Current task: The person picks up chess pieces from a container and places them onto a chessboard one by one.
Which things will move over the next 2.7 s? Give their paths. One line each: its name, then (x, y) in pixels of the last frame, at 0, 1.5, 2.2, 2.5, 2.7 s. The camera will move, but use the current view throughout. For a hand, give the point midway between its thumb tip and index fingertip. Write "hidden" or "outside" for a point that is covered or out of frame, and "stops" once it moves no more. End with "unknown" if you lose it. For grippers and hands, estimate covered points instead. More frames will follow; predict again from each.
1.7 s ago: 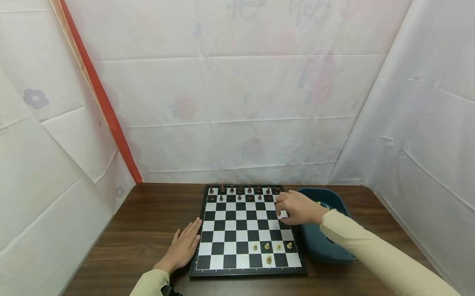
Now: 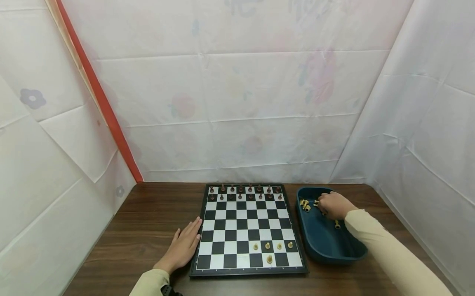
right hand: (321, 214) (316, 210) (302, 207) (288, 213) (277, 218)

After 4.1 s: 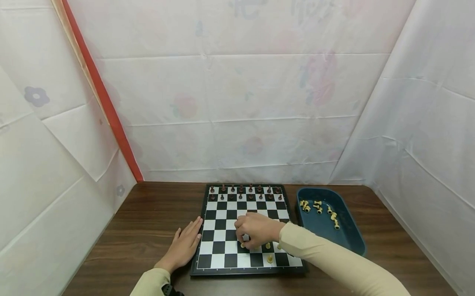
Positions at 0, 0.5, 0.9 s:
right hand: (236, 247) (237, 246) (244, 236)

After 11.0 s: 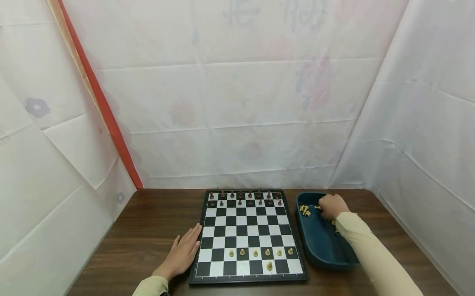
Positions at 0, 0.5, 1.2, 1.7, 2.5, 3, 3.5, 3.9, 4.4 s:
cream chess rook: hidden hidden hidden hidden hidden hidden hidden (304, 221) (296, 247)
right hand: (319, 213) (319, 213) (319, 212) (318, 211) (321, 217) (318, 215) (310, 213) (300, 224) (291, 247)

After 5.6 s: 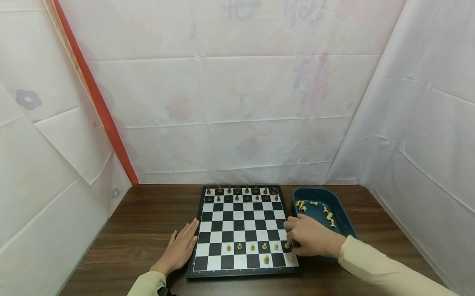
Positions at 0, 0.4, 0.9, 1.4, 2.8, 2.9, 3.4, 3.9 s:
cream chess piece: (314, 203) (314, 203) (314, 203) (314, 203) hidden hidden hidden (293, 212)
right hand: (285, 251) (298, 226) (314, 212) (309, 209) (305, 204) (304, 204) (302, 205) (288, 212)

